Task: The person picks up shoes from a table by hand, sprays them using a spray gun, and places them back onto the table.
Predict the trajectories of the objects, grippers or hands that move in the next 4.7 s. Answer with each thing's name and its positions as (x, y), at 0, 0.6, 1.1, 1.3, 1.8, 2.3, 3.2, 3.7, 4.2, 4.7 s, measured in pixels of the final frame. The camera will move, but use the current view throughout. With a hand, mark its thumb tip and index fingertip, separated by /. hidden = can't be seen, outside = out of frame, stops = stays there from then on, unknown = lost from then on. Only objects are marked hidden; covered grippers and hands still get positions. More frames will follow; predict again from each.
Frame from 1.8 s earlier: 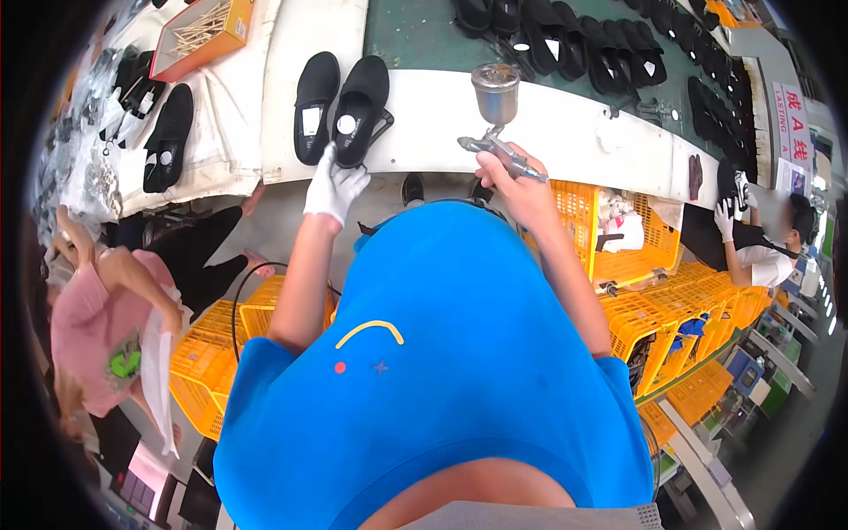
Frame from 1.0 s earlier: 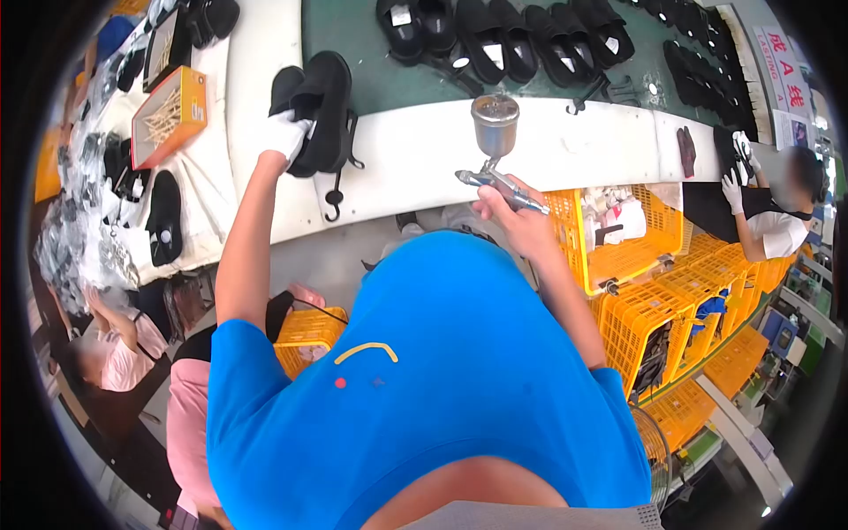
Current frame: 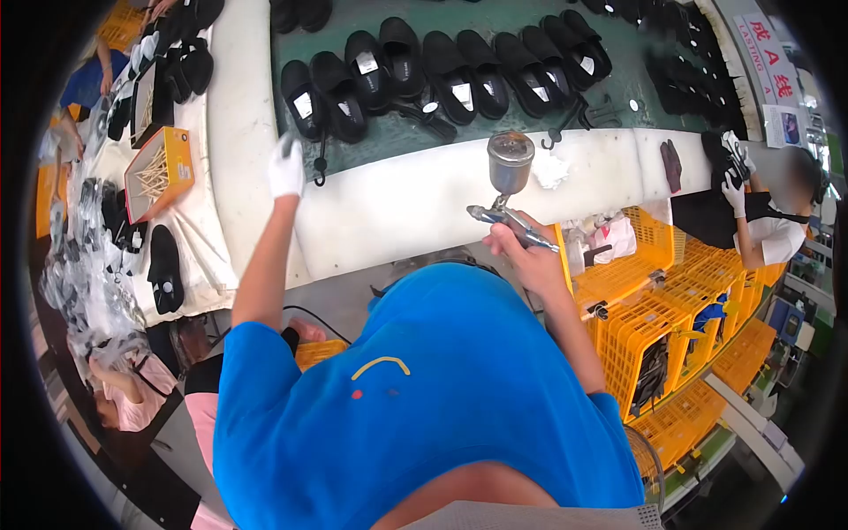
metal spray gun: (505, 196) (439, 273) (509, 299) (544, 307) (563, 305) (556, 300) (506, 296) (401, 276) (390, 280) (449, 272)
black loafer with square tag: hidden hidden hidden hidden hidden hidden (155, 369) (155, 369) (201, 282) (262, 270)
black loafer with round sticker: hidden hidden hidden hidden hidden hidden (166, 301) (166, 301) (268, 239) (321, 221)
black plastic shoe hanger: hidden hidden hidden hidden hidden hidden hidden (195, 271) (236, 246) (292, 218)
left hand: (297, 143)/(290, 135) (340, 274)/(323, 251) (350, 257)/(319, 241) (381, 256)/(352, 245) (383, 254)/(354, 246) (387, 261)/(366, 252) (390, 264)/(363, 248) (388, 277)/(376, 259) (244, 260)/(222, 258) (313, 255)/(299, 251)
right hand: (497, 225)/(492, 229) (427, 306)/(433, 311) (497, 330)/(498, 323) (532, 335)/(533, 328) (553, 332)/(552, 325) (544, 330)/(543, 328) (499, 317)/(499, 317) (404, 309)/(405, 303) (386, 310)/(388, 293) (443, 302)/(440, 290)

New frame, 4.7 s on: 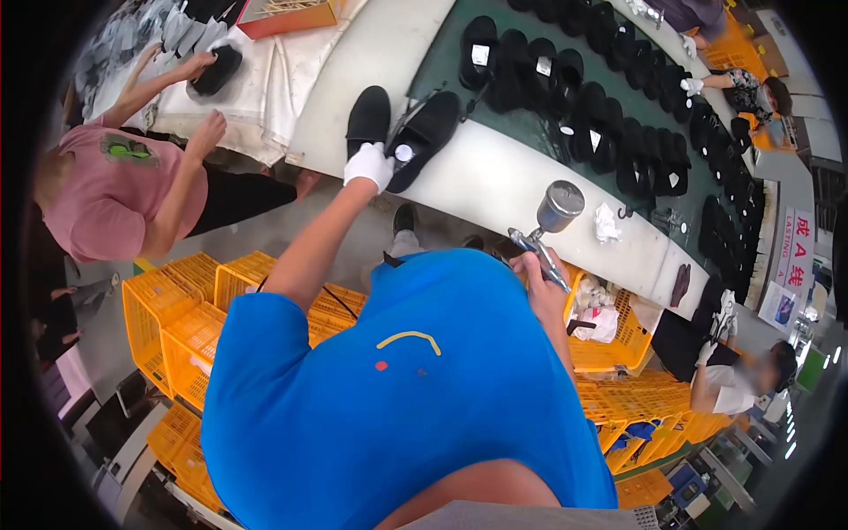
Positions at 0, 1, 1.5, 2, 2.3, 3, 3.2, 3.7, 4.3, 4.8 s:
metal spray gun: (545, 232) (531, 242) (532, 240) (536, 237) (515, 231) (403, 140) (396, 126) (393, 131) (367, 152) (354, 172)
black loafer with square tag: (368, 125) (385, 139) (384, 140) (381, 150) (367, 156) (335, 148) (337, 158) (336, 173) (332, 183) (334, 185)
black plastic shoe hanger: (408, 114) (406, 137) stops
left hand: (395, 158)/(379, 149) (379, 143)/(367, 135) (370, 141)/(357, 140) (365, 170)/(374, 177) (357, 174)/(385, 174) (317, 154)/(357, 154) (323, 156)/(363, 158) (323, 164)/(365, 167) (323, 165)/(355, 162) (324, 163)/(354, 162)
right hand: (526, 253)/(522, 245) (515, 266)/(511, 266) (517, 260)/(512, 259) (522, 261)/(518, 256) (501, 256)/(499, 254) (382, 176)/(396, 175) (371, 160)/(389, 158) (372, 160)/(391, 157) (352, 189)/(374, 181) (344, 215)/(361, 205)

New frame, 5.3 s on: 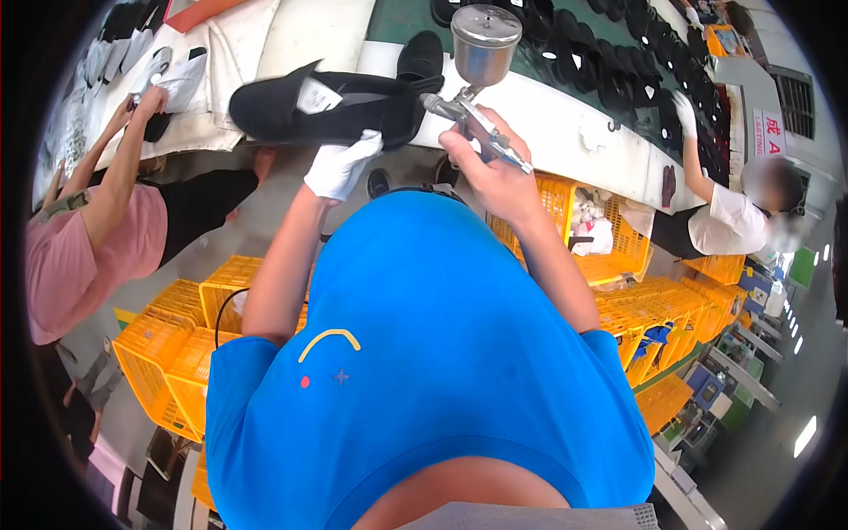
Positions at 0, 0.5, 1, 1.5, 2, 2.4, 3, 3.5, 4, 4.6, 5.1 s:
metal spray gun: (474, 90) (442, 79) (384, 70) (473, 84) (414, 79) (382, 91) (456, 92) (465, 99) (503, 118) (531, 114) (547, 109)
black loafer with square tag: (326, 109) (309, 123) (296, 128) (312, 112) (348, 97) (376, 96) (284, 103) (308, 71) (329, 70) stops
black loafer with round sticker: (420, 64) (420, 64) (420, 64) (420, 64) (420, 64) (420, 64) (420, 64) (420, 64) (420, 64) (432, 77) (443, 64)
left hand: (374, 141)/(377, 117) (391, 132)/(382, 112) (393, 136)/(375, 102) (393, 139)/(385, 116) (316, 96)/(368, 106) (314, 104)/(358, 101) (369, 138)/(362, 124) (306, 97)/(320, 91) (277, 97)/(274, 98) (372, 116)/(384, 122) (383, 98)/(409, 92)
right hand: (443, 143)/(452, 140) (416, 116)/(439, 117) (365, 115)/(392, 111) (443, 115)/(461, 121) (400, 120)/(402, 121) (369, 132)/(379, 140) (433, 122)/(437, 130) (442, 128)/(449, 140) (486, 139)/(481, 151) (519, 133)/(515, 145) (539, 127)/(535, 139)

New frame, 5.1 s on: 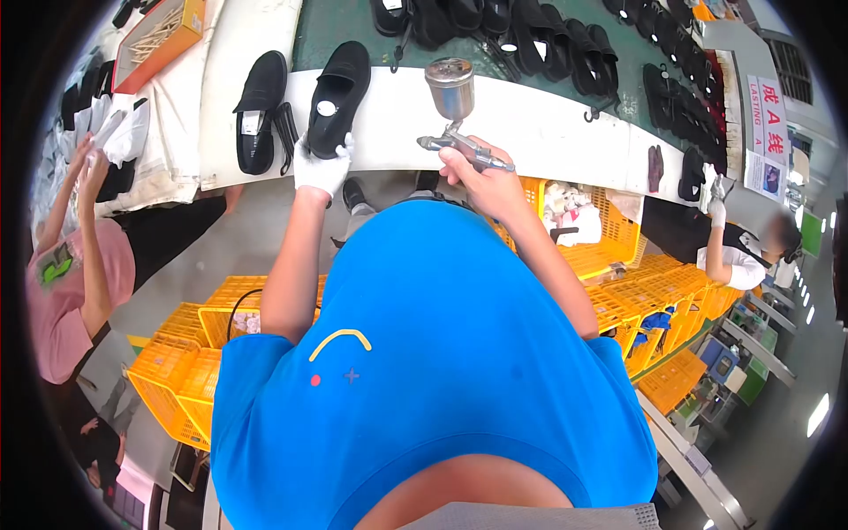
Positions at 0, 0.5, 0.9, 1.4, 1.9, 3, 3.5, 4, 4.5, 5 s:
metal spray gun: (454, 126) (397, 112) (322, 113) (295, 135) (273, 161) (397, 136) (337, 137) (315, 136) (386, 137) (274, 158)
black loafer with round sticker: (337, 99) (323, 123) (296, 151) (289, 163) (293, 162) (247, 159) (238, 171) (230, 178) (266, 118) (317, 148)
left hand: (309, 133)/(335, 120) (278, 141)/(314, 132) (249, 172)/(284, 159) (246, 177)/(277, 158) (250, 178)/(275, 163) (333, 171)/(328, 150) (325, 170)/(312, 143) (317, 170)/(300, 140) (258, 156)/(280, 134) (311, 204)/(304, 171)
right hand: (444, 151)/(446, 162) (380, 151)/(397, 153) (304, 158)/(333, 149) (285, 175)/(315, 169) (269, 207)/(299, 195) (362, 180)/(379, 177) (312, 189)/(340, 184) (296, 187)/(319, 179) (358, 183)/(364, 180) (270, 208)/(282, 204)

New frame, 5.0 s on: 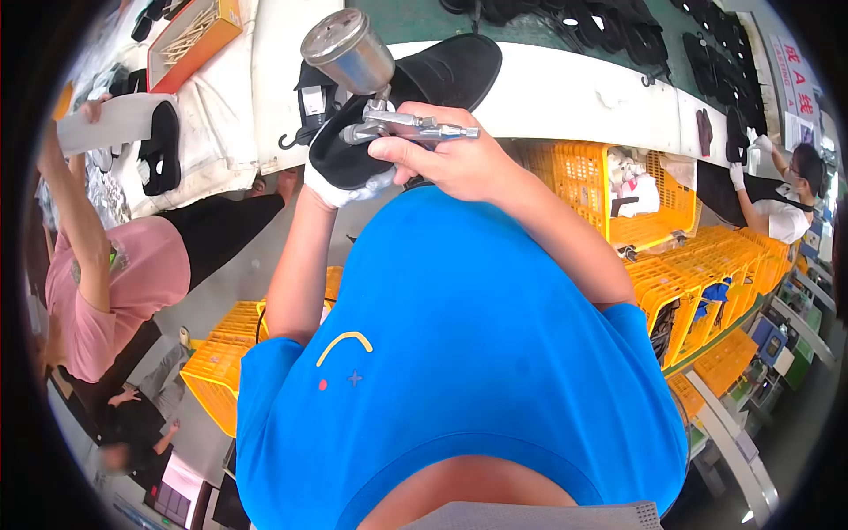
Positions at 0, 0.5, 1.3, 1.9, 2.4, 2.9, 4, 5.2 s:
metal spray gun: (378, 99) (406, 91) (473, 92) (500, 109) (529, 99) (576, 90) (632, 107) (582, 140)
black loafer with square tag: (315, 95) (315, 95) (315, 95) (315, 95) (336, 57) (339, 73) outside outside
black loafer with round sticker: (404, 106) (382, 110) (353, 78) (364, 84) (368, 84) (368, 84) outside outside
black plastic shoe hanger: (299, 136) (299, 136) (299, 136) (299, 136) (347, 89) (375, 66) outside hidden
left hand: (403, 160)/(396, 125) (372, 138)/(384, 106) (363, 127)/(343, 100) (336, 123)/(360, 112) (345, 107)/(325, 94) (330, 49)/(316, 47) outside (406, 134)/(378, 103)
right hand: (377, 150)/(385, 149) (404, 140)/(414, 141) (458, 129)/(466, 131) (489, 138)/(489, 145) (523, 126)/(520, 135) (572, 112)/(564, 119) (628, 122)/(621, 126) (568, 176)/(562, 172)

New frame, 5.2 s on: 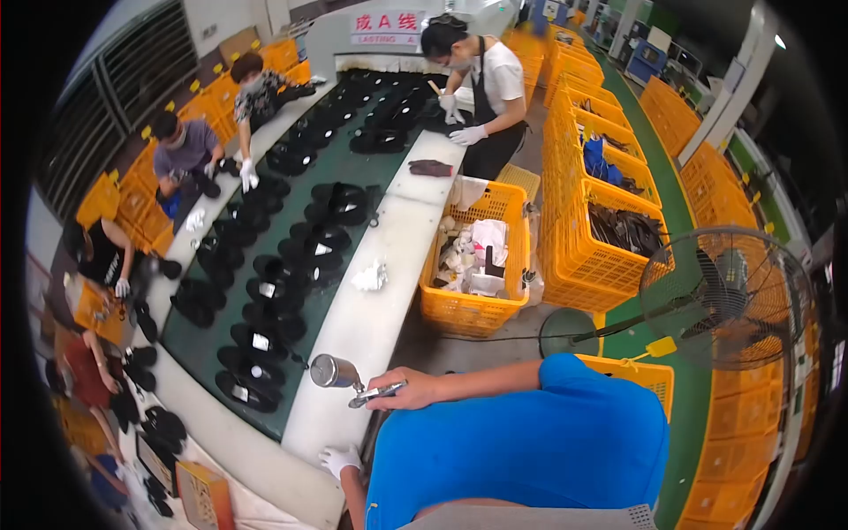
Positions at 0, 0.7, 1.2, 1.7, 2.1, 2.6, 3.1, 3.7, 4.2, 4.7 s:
metal spray gun: (355, 386) (436, 307) (455, 297) (446, 322) (433, 330) (420, 329) (345, 388) (295, 431) (302, 381) (332, 339)
black loafer with square tag: hidden hidden hidden (273, 490) (273, 490) (273, 490) (273, 490) (284, 487) (297, 459) (289, 447)
black loafer with round sticker: hidden hidden hidden (300, 469) (300, 469) (300, 469) (297, 470) (299, 456) (314, 425) (312, 420)
black plastic shoe hanger: hidden hidden hidden hidden hidden (294, 496) (294, 496) (284, 471) (304, 440) (283, 452)
left hand: (354, 446)/(325, 449) (320, 388)/(298, 395) (327, 387)/(311, 396) (364, 417)/(346, 432) (365, 413)/(351, 423) (371, 408)/(350, 426) (284, 465)/(274, 468) (304, 481)/(299, 485) (324, 442)/(311, 456) (307, 458)/(293, 463)
right hand: (373, 407)/(375, 404) (450, 330)/(446, 331) (468, 321)/(467, 323) (461, 341)/(461, 341) (452, 348)/(449, 346) (434, 349)/(438, 353) (362, 405)/(367, 406) (313, 438)/(328, 438) (322, 387)/(333, 390) (348, 348)/(353, 350)

